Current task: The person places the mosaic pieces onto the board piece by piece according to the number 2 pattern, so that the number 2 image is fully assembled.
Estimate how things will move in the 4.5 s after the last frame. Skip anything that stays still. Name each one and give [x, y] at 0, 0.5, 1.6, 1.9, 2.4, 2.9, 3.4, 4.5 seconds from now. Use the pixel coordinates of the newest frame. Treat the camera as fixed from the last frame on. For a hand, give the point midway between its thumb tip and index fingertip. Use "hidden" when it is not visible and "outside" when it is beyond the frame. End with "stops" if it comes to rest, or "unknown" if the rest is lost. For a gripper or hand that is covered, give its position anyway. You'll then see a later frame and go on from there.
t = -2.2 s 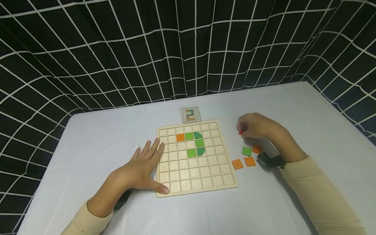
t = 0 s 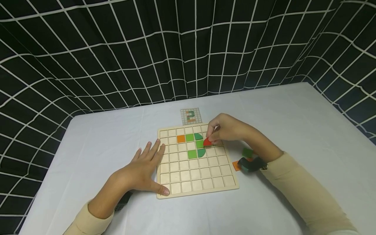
red quarter-circle tile: [207, 143] [196, 149] [186, 155] [183, 156] stops
light green square tile: [247, 153] [247, 153] [247, 153] [247, 153] [247, 151] [246, 149] [243, 151] [227, 151]
right hand: [213, 141] [202, 147] [192, 162] [196, 175] [229, 169] [249, 153] [245, 153] [231, 148]

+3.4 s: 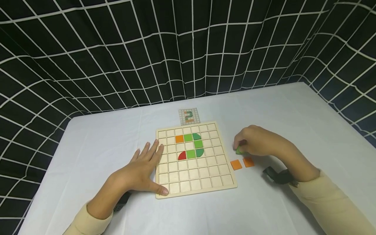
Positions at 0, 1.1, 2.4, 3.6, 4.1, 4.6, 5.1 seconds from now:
light green square tile: [240, 150] [225, 150] [195, 165] [182, 165] stops
right hand: [242, 152] [229, 148] [200, 163] [186, 163] [192, 173] [203, 189] [243, 167]

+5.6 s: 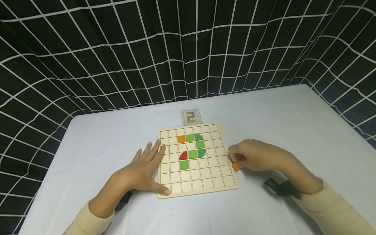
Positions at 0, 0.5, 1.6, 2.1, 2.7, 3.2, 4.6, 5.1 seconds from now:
orange square tile: [236, 166] [234, 162] [214, 164] [203, 169] [192, 173] [186, 175] stops
orange square tile: [250, 164] [250, 164] [250, 164] hidden hidden hidden [248, 165] [240, 164]
right hand: [243, 166] [239, 161] [220, 162] [208, 167] [197, 171] [193, 174] [257, 165] [243, 168]

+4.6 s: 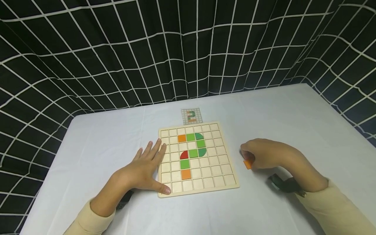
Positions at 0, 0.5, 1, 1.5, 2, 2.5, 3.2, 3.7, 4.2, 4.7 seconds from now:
orange square tile: [248, 164] [240, 163] [235, 151] [233, 149] [227, 154] [221, 160] [212, 168] [205, 172] [198, 173] hidden
right hand: [258, 164] [244, 167] [238, 154] [237, 148] [232, 153] [226, 158] [218, 166] [211, 169] [205, 169] unknown

